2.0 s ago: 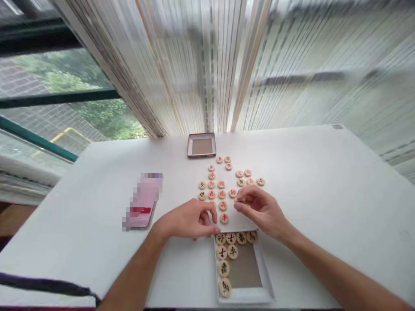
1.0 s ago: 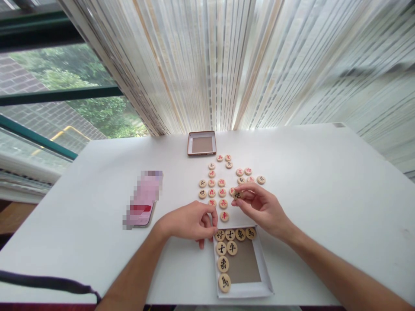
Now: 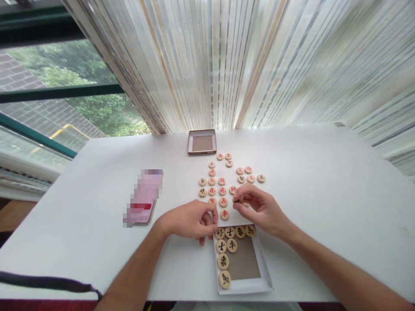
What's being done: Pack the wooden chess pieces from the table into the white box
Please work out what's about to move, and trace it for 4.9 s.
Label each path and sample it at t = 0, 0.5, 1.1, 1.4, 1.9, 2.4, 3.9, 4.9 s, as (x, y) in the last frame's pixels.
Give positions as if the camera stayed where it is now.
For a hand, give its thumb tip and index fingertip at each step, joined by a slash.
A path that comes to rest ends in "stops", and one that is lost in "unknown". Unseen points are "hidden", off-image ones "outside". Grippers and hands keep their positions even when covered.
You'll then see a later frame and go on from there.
round wooden chess piece with black cannon character: (237, 200) (236, 200) (249, 245) (251, 259) (241, 263) (233, 262) stops
right hand: (235, 204)/(235, 199) (236, 202)/(231, 201) (248, 247)/(242, 240) (246, 260)/(249, 260) (243, 267)/(233, 268) (238, 264)/(236, 269) (240, 266)/(235, 269) (241, 270)/(246, 281)

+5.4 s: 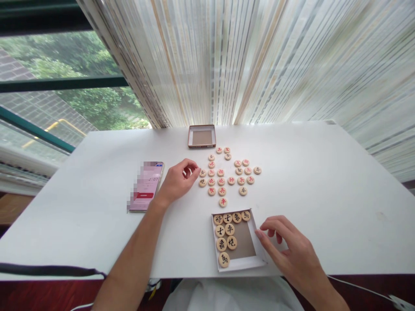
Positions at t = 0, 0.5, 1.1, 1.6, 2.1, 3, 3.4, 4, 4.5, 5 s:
round wooden chess piece with black soldier character: (202, 173) (202, 173) (201, 172) (196, 166) (234, 192) (233, 192) (232, 188) (232, 187) (233, 187) (234, 191)
left hand: (201, 169)/(197, 170) (200, 173)/(204, 170) (202, 173)/(204, 171) (198, 170)/(197, 164) (236, 201)/(227, 196) (233, 199)/(233, 189) (232, 198)/(231, 185) (231, 194)/(232, 183) (231, 195)/(231, 184) (232, 198)/(235, 188)
right hand: (261, 231)/(262, 235) (260, 233)/(254, 232) (260, 236)/(255, 234) (267, 232)/(262, 229) (248, 205)/(243, 199) (237, 191)/(237, 189) (237, 194)/(232, 184) (236, 192)/(233, 184) (238, 192)/(234, 185) (235, 195)/(235, 189)

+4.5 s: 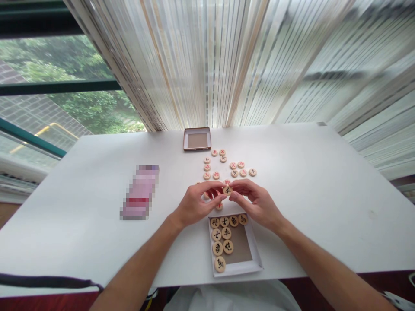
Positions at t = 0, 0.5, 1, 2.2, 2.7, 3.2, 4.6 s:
right hand: (232, 194)/(229, 188) (230, 197)/(230, 191) (232, 193)/(231, 194) (230, 203)/(224, 194) (231, 199)/(227, 190) (229, 199)/(230, 195) (231, 200)/(228, 195)

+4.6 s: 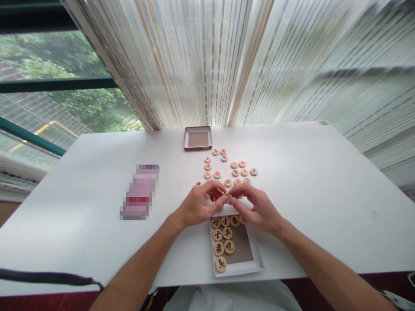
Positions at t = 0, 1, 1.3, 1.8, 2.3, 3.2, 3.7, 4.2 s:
round wooden chess piece with black soldier character: (228, 196) (235, 210) (239, 251) (232, 260) stops
left hand: (227, 200)/(226, 192) (216, 223)/(206, 217) (214, 225)/(209, 218) (212, 225)/(209, 217) (212, 225)/(210, 218) (212, 224)/(209, 218) (213, 211)/(208, 208) (194, 168)/(195, 166)
right hand: (232, 200)/(229, 194) (235, 213)/(232, 210) (243, 248)/(238, 250) (236, 258)/(234, 265) (235, 256)/(237, 265) (240, 258)/(238, 266) (240, 249)/(238, 257) (256, 161)/(255, 161)

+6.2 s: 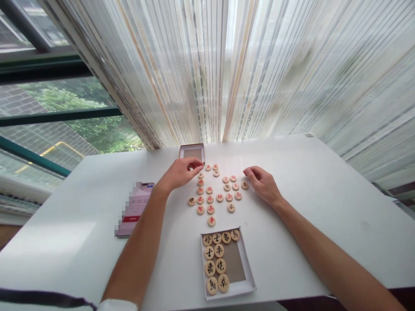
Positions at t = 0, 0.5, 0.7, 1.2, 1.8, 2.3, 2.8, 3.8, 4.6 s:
round wooden chess piece with black cannon character: (191, 201) (191, 201) (191, 201) (191, 201) (190, 198) (186, 189) (212, 191) (231, 190) (230, 188)
left hand: (203, 167)/(203, 168) (206, 175)/(214, 173) (209, 179)/(218, 176) (190, 198)/(189, 193) (190, 198)/(187, 189) (183, 192)/(185, 187) (212, 200)/(215, 193) (232, 197)/(233, 190) (231, 195)/(232, 190)
right hand: (246, 170)/(244, 173) (249, 169)/(245, 173) (248, 170)/(245, 173) (247, 172)/(245, 173) (248, 171)/(247, 173) (252, 170)/(250, 170) (237, 191)/(233, 185) (235, 193)/(234, 188) (233, 197)/(233, 187)

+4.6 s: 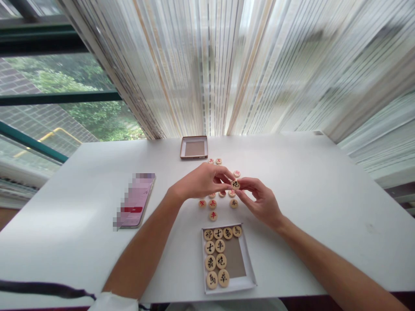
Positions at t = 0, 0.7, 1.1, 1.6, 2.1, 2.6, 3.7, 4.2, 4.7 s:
right hand: (237, 193)/(238, 182) (238, 193)/(239, 184) (238, 193)/(238, 183) (239, 192)/(237, 183) (242, 191)/(239, 183) (242, 190)/(241, 185) (241, 189)/(243, 189) (238, 194)/(239, 185) (238, 194)/(236, 185)

